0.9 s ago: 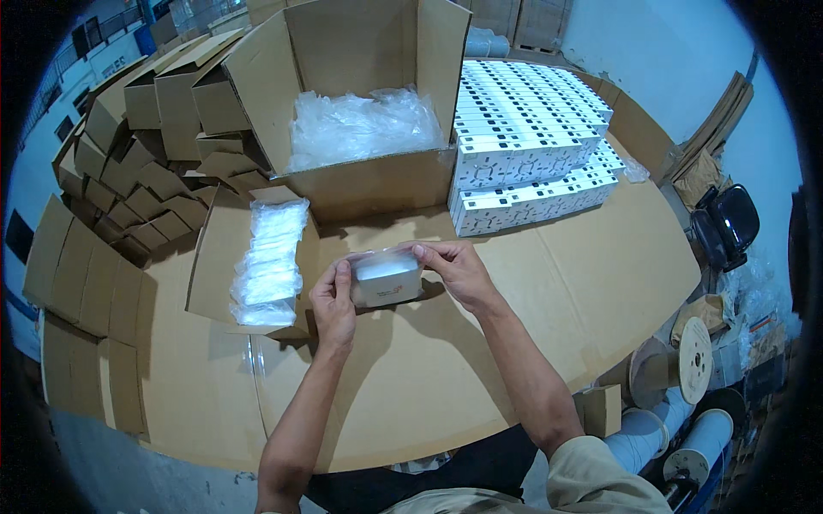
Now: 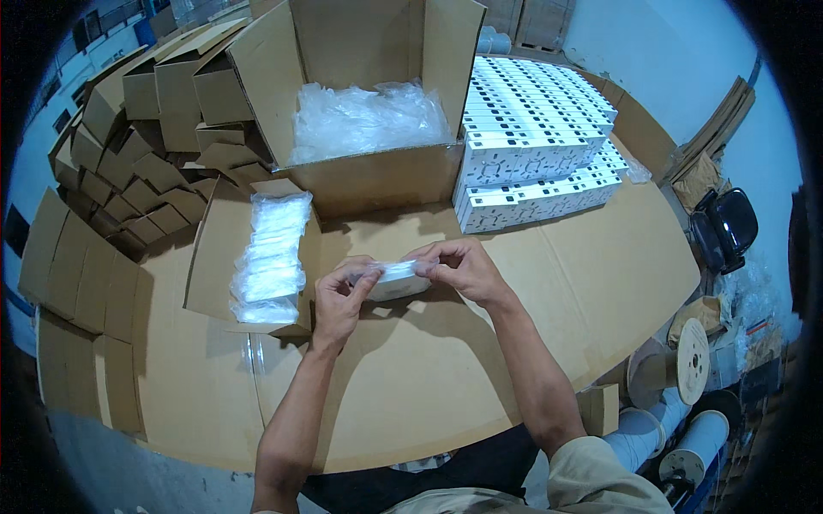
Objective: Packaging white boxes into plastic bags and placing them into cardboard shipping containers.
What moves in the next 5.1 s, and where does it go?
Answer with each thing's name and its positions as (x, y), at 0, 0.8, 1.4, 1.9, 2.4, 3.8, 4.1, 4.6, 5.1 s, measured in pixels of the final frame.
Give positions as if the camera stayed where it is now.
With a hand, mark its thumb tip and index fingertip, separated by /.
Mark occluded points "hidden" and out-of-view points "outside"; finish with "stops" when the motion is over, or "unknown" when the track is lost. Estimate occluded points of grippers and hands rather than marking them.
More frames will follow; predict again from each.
white box in clear plastic bag: (395, 280) (394, 276) (396, 278) (402, 277) (398, 277) (351, 247) (289, 249) (287, 270) (283, 279)
left hand: (375, 274)/(380, 272) (370, 260)/(358, 253) (371, 263)/(354, 251) (396, 285)/(390, 267) (392, 280)/(381, 260) (393, 397)/(361, 358) (387, 411)/(357, 375) unknown
right hand: (418, 270)/(411, 264) (424, 274)/(413, 257) (414, 274)/(409, 256) (415, 274)/(408, 258) (416, 274)/(409, 258) (386, 263)/(384, 242) (330, 271)/(327, 247) (322, 284)/(321, 263) (322, 289)/(308, 262)

